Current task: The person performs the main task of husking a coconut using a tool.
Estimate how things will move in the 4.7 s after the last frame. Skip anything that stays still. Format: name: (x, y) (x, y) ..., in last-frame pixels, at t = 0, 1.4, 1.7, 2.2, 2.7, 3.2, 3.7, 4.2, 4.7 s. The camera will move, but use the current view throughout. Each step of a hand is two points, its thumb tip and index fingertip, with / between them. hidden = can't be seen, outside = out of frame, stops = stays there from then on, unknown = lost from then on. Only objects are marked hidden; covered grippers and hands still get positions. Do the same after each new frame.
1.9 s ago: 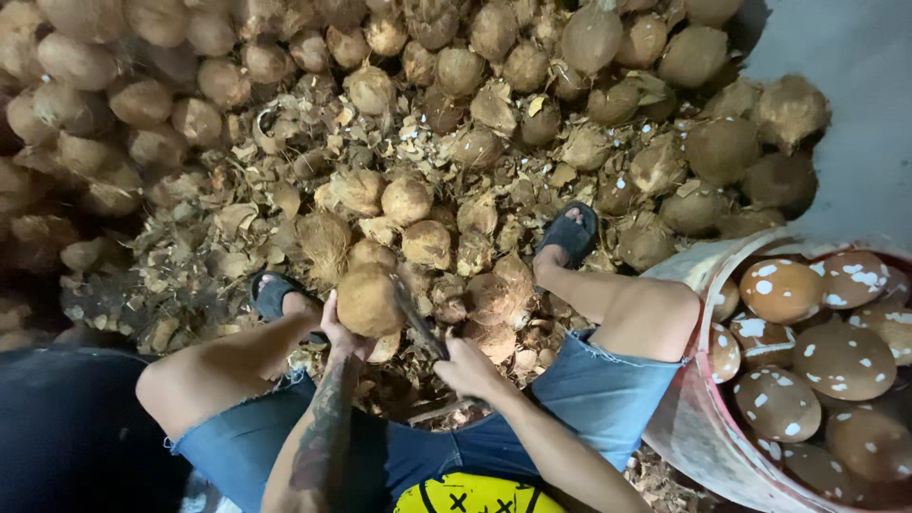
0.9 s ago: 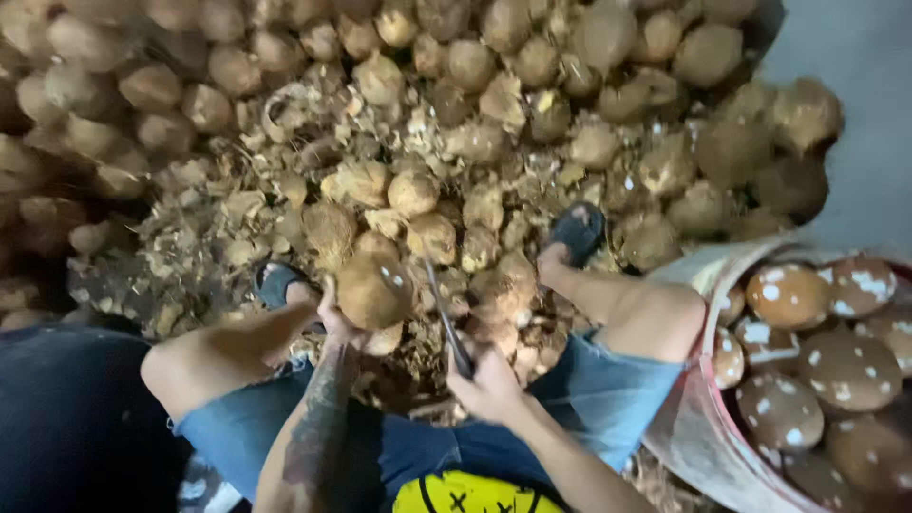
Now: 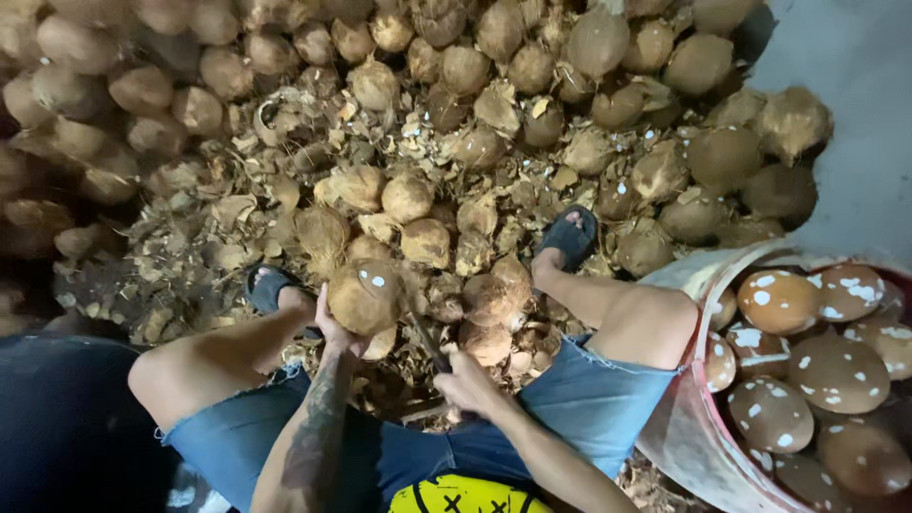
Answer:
curved machete with dark handle: (429, 343) (442, 332) (440, 326) (451, 320) (467, 307) (423, 338) (484, 334) (455, 326) (432, 338)
left hand: (325, 291)/(360, 277) (325, 294)/(350, 286) (319, 292)/(352, 283) (332, 294)/(368, 280) (323, 297)/(359, 280) (327, 291)/(376, 280) (346, 292)/(364, 282) (343, 291)/(370, 275) (339, 296)/(364, 280)
right hand: (444, 388)/(443, 385) (446, 390)/(456, 410) (446, 375)/(446, 375) (445, 380)/(454, 381) (448, 375)/(453, 379) (445, 397)/(443, 391) (440, 383)/(450, 373) (438, 389)/(442, 399) (448, 393)/(458, 395)

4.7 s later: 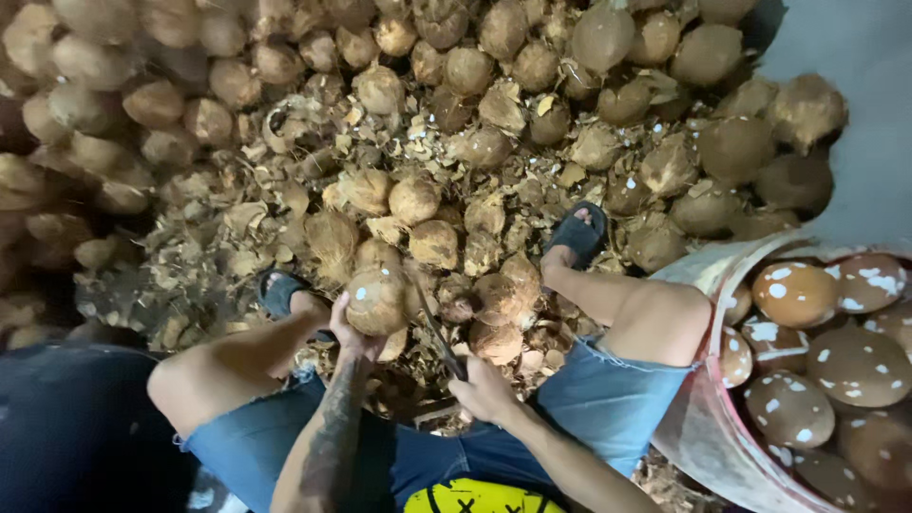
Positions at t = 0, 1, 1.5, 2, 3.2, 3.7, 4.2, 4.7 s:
brown coconut: (380, 301) (381, 301) (387, 300) (379, 294) (422, 265) (418, 248) stops
curved machete with dark handle: (439, 339) (445, 341) (463, 324) (460, 319) (464, 281) (463, 247) (457, 275) (463, 301)
left hand: (346, 297)/(372, 282) (347, 298)/(376, 279) (353, 297)/(377, 285) (341, 293)/(365, 283) (417, 244)/(401, 243) (403, 228)/(394, 238) (403, 229)/(387, 239) (395, 225)/(390, 240)
right hand: (456, 393)/(466, 396) (457, 387)/(461, 389) (446, 389)/(442, 376) (451, 372)/(450, 381) (448, 266)/(452, 285) (453, 286)/(458, 287) (451, 303)/(462, 318) (446, 319)/(456, 323)

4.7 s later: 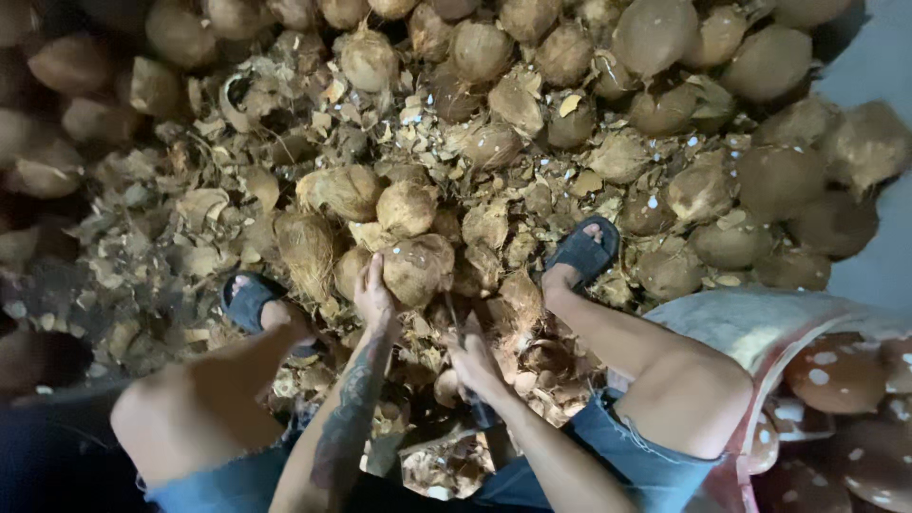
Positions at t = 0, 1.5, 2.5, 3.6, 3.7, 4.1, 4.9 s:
brown coconut: (415, 272) (417, 272) (420, 297) (398, 281) stops
curved machete with dark handle: (459, 331) (439, 317) (467, 299) (448, 296) (448, 316) (439, 314) (469, 324)
left hand: (384, 253)/(377, 262) (385, 255)/(373, 262) (418, 270)/(396, 261) (383, 254)/(381, 263) (380, 256)/(381, 266) (377, 250)/(371, 261) (386, 245)/(368, 261)
right hand: (440, 355)/(450, 353) (435, 357)/(445, 340) (455, 347)/(457, 343) (446, 348)/(453, 351) (445, 359)/(455, 361) (447, 357)/(451, 366) (454, 361)/(462, 372)

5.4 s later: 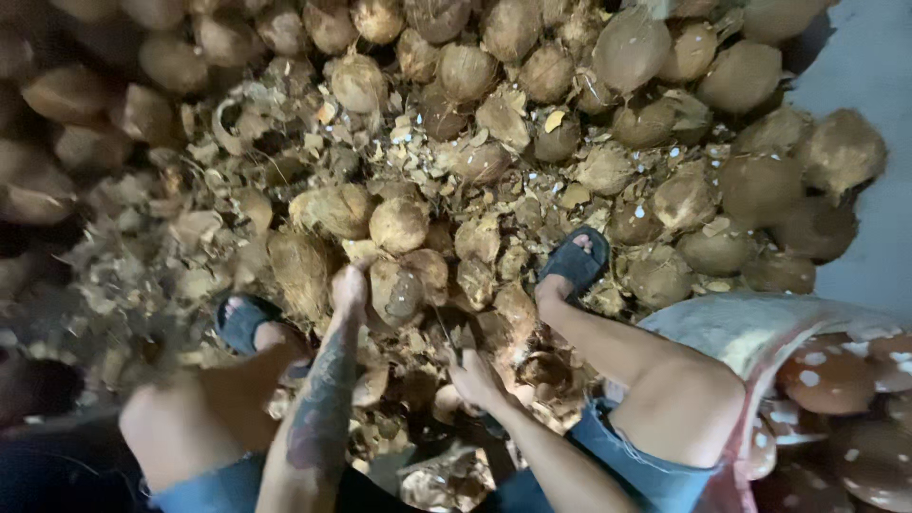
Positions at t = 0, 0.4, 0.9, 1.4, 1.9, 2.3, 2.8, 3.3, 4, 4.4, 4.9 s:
curved machete with dark handle: (450, 342) (438, 347) (438, 342) (432, 336) (445, 335) (444, 319) (444, 325) (443, 329) (443, 329) (436, 339) (449, 335)
left hand: (378, 262)/(361, 278) (367, 262)/(369, 267) (363, 282)/(367, 286) (364, 270)/(377, 300) (365, 272)/(380, 303) (361, 269)/(383, 293) (363, 272)/(370, 296) (360, 272)/(364, 298) (364, 268)/(369, 296) (369, 257)/(367, 288) (377, 272)/(362, 271)
right hand: (437, 364)/(447, 369) (445, 361)/(451, 366) (436, 394)/(439, 352) (437, 381)/(447, 378) (447, 369)/(446, 352) (449, 360)/(461, 366) (441, 361)/(450, 367) (441, 377)/(436, 368) (439, 361)/(448, 354) (435, 375)/(436, 371) (437, 355)/(439, 366)

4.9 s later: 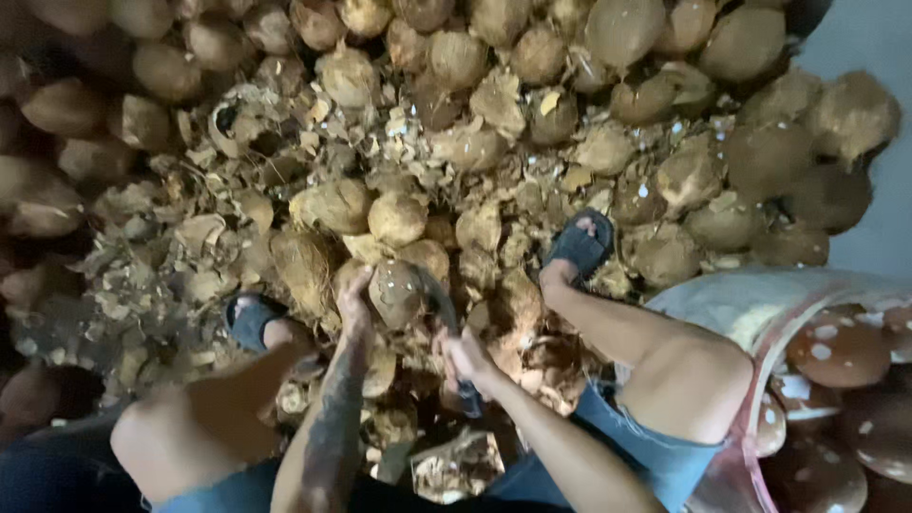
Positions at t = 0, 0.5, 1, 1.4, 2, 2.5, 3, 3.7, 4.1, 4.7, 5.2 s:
curved machete with dark handle: (452, 331) (437, 344) (434, 344) (453, 335) (446, 324) (449, 302) (427, 315) (441, 323) (442, 329) (432, 328) (442, 327)
left hand: (376, 271)/(362, 270) (367, 256)/(372, 268) (362, 251)/(376, 256) (362, 253)/(375, 262) (348, 264)/(371, 268) (360, 268)/(356, 289) (363, 265)/(362, 276) (365, 263)/(364, 270) (364, 267)/(369, 269) (370, 256)/(354, 279) (364, 260)/(361, 282)
right hand: (441, 351)/(444, 361) (438, 363)/(439, 351) (429, 379)/(434, 359) (436, 359)/(436, 372) (437, 350)/(445, 365) (447, 361)/(436, 345) (438, 369)/(440, 359) (437, 349)/(439, 357) (431, 354)/(449, 367) (436, 363)/(448, 360) (442, 372)/(433, 360)

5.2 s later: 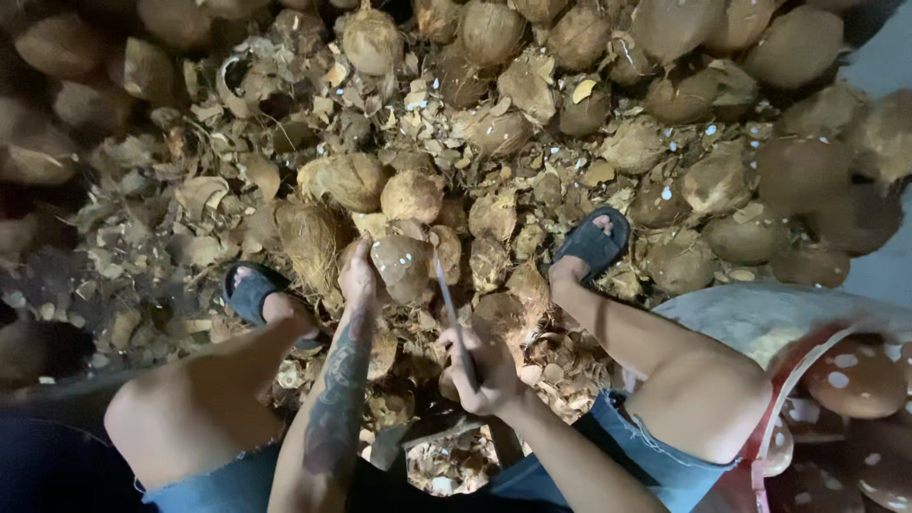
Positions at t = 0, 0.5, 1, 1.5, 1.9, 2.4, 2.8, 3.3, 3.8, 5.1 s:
curved machete with dark handle: (452, 316) (449, 297) (461, 311) (448, 312) (466, 308) (458, 290) (451, 297) (459, 317) (444, 312) (427, 304)
right hand: (448, 362)/(441, 349) (448, 343)/(452, 350) (449, 326)/(465, 345) (451, 345)/(456, 346) (451, 351)/(442, 334) (458, 349)/(445, 338) (446, 335)/(449, 346) (454, 344)/(461, 349) (438, 336)/(454, 342) (451, 357)/(443, 339)

